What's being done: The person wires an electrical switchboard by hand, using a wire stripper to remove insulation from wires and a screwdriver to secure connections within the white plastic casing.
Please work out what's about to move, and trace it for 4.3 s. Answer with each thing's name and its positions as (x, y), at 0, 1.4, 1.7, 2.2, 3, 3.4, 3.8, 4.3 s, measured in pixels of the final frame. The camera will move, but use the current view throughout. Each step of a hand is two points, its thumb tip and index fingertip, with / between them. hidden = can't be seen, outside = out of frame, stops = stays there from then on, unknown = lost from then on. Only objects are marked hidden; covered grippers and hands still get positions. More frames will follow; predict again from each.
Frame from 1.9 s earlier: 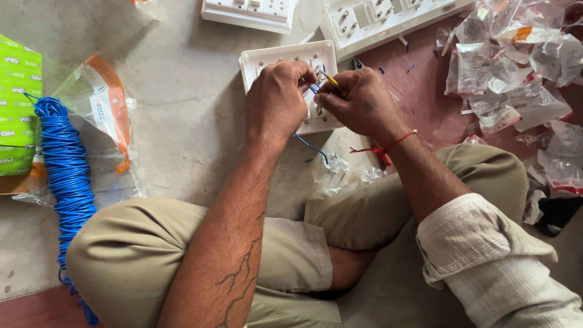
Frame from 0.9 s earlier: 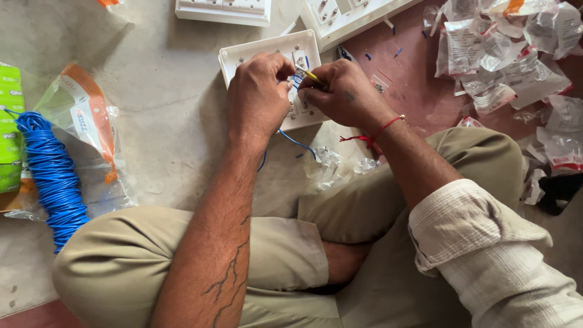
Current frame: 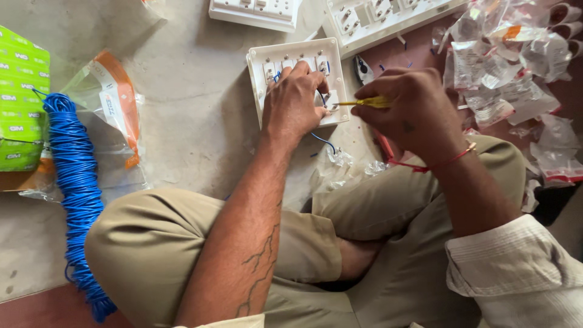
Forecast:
yellow screwdriver: (372, 102) (346, 96) (346, 96) (343, 96) (343, 96) (342, 96) stops
left hand: (325, 115)/(323, 92) (319, 87)/(324, 85) (313, 86)/(326, 87) stops
right hand: (355, 110)/(361, 91) (344, 111)/(336, 97) (342, 109)/(337, 95) (336, 111)/(336, 95) (337, 112)/(336, 95) (336, 114)/(335, 97) (334, 105)/(352, 95) (332, 107)/(341, 92)

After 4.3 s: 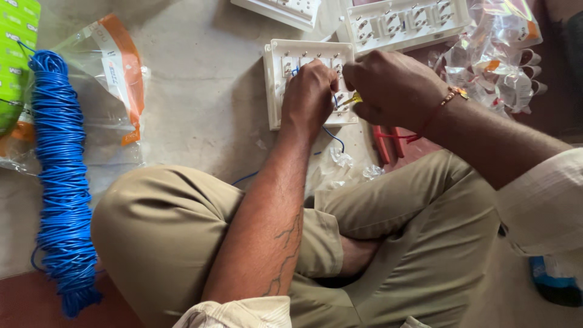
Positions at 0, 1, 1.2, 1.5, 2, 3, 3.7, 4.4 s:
left hand: (324, 86)/(334, 90) (340, 100)/(342, 88) (330, 103)/(342, 96) (331, 105)/(343, 103) stops
right hand: (348, 107)/(357, 93) (344, 117)/(346, 102) (359, 107)/(351, 97) (359, 109)/(348, 102) (360, 103)/(350, 100) (363, 96)/(365, 93) (362, 104)/(349, 100) (354, 100)/(376, 99)

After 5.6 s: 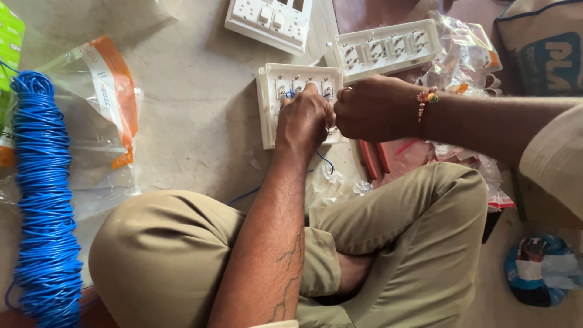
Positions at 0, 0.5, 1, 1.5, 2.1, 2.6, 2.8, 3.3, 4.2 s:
yellow screwdriver: hidden hidden hidden hidden (353, 132) hidden hidden hidden (324, 130)
red-handled pliers: (370, 150) (370, 150) (370, 150) (370, 150) (370, 150) (370, 150) (370, 150) (370, 150) (386, 134)
square white switchboard with blue wiring: (302, 105) (304, 107) (302, 105) (299, 106) (287, 106) stops
length of blue wire: (245, 194) (245, 194) (245, 194) (245, 194) (245, 194) (286, 178) (291, 176) (282, 175) (263, 182)
left hand: (321, 119)/(329, 123) (324, 117)/(330, 121) (320, 118)/(328, 125) (316, 118)/(325, 122) (310, 111)/(318, 101) (297, 119)/(298, 113) (292, 125)/(293, 115) (296, 154)/(283, 144) (258, 109)/(250, 114)
right hand: (348, 121)/(351, 114) (343, 133)/(363, 123) (356, 130)/(357, 123) (344, 126)/(360, 124) (352, 139)/(355, 135) (331, 125)/(324, 106) (322, 118)/(320, 112) (335, 110)/(334, 107) (346, 135)/(354, 131)

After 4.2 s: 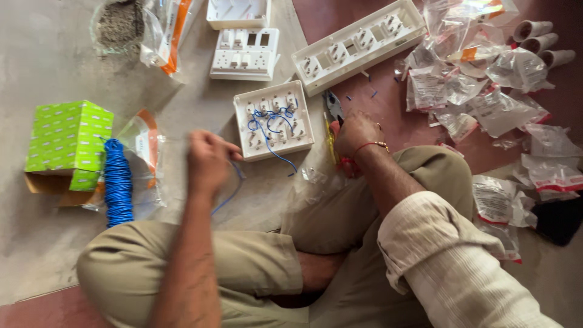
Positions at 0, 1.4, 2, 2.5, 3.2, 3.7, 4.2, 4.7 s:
yellow screwdriver: (329, 141) (329, 141) (329, 141) (329, 141) (329, 141) (329, 141) (317, 137) (282, 122)
red-handled pliers: (339, 126) (263, 115) (265, 107) (269, 109) (279, 111) (330, 121) (312, 111) (312, 111)
length of blue wire: (236, 187) (193, 166) (256, 113) (257, 115) (248, 120) (243, 123) (249, 115) (246, 128)
left hand: (217, 133)/(216, 138) (245, 101)/(243, 102) (247, 107)/(253, 110) (252, 108)/(255, 113) (263, 98)/(242, 114) (231, 87)/(232, 99) (243, 103)/(247, 102) (234, 123)/(235, 123)
right hand: (331, 133)/(349, 127) (277, 145)/(274, 148) (282, 126)/(281, 123) (284, 138)/(286, 125) (282, 133)/(278, 149) (339, 143)/(353, 143) (309, 140)/(321, 136) (261, 132)/(264, 117)

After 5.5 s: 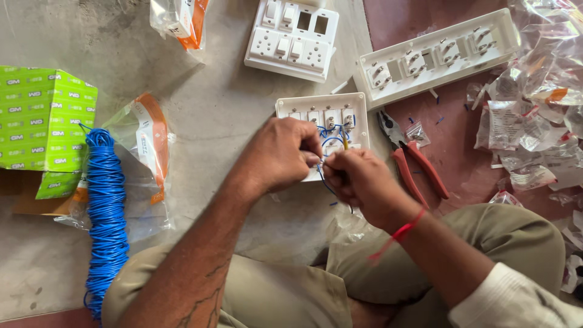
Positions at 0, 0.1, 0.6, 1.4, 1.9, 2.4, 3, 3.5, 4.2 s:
yellow screwdriver: (346, 146) (351, 146) (353, 148) (356, 152) (360, 148) (365, 142) (358, 148) (355, 141) (296, 201)
length of blue wire: (322, 160) (323, 161) (323, 164) (319, 155) (321, 156) (325, 150) (323, 146) (298, 143) (306, 142)
left hand: (314, 160)/(313, 156) (316, 161)/(316, 155) (315, 164)/(315, 163) (306, 158)/(307, 157) (312, 149)/(311, 150) (318, 151)/(318, 151) (321, 152)/(321, 150) (293, 169)/(287, 171) (294, 171)/(300, 161)
right hand: (321, 172)/(319, 165) (324, 173)/(323, 165) (320, 171)/(320, 166) (334, 157)/(336, 148) (332, 159)/(330, 161) (338, 149)/(330, 150) (329, 147)/(335, 151) (331, 148)/(342, 136) (311, 187)/(317, 172)

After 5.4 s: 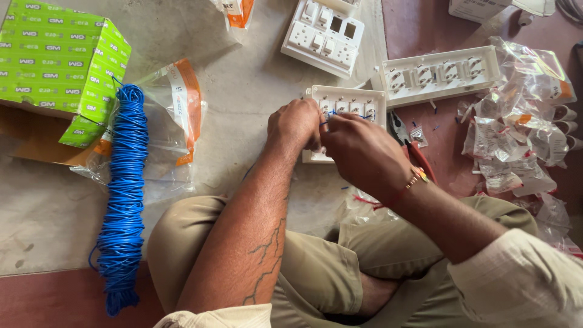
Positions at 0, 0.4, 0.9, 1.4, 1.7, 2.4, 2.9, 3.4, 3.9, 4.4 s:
yellow screwdriver: hidden hidden (336, 136) (335, 136) (335, 136) (331, 135) (342, 128) (354, 126) (358, 122) (358, 121)
length of blue wire: (324, 118) (327, 119) (323, 120) (319, 113) (327, 122) (315, 130) (317, 131) (337, 124) (328, 120) (327, 124)
left hand: (313, 149)/(318, 137) (319, 151)/(322, 140) (303, 120)/(308, 114) (317, 123)/(307, 114) (312, 124)/(311, 116) (305, 128)/(308, 124) (302, 128)/(308, 126) (329, 119)/(330, 116) (310, 124)/(313, 123) (309, 131)/(316, 128)
right hand: (332, 148)/(325, 148) (345, 153)/(338, 157) (324, 146)/(331, 137) (327, 146)/(329, 135) (330, 144)/(328, 133) (326, 140)/(329, 134) (328, 137)/(333, 124) (331, 131)/(331, 140) (338, 140)/(343, 136) (335, 143)/(343, 135)

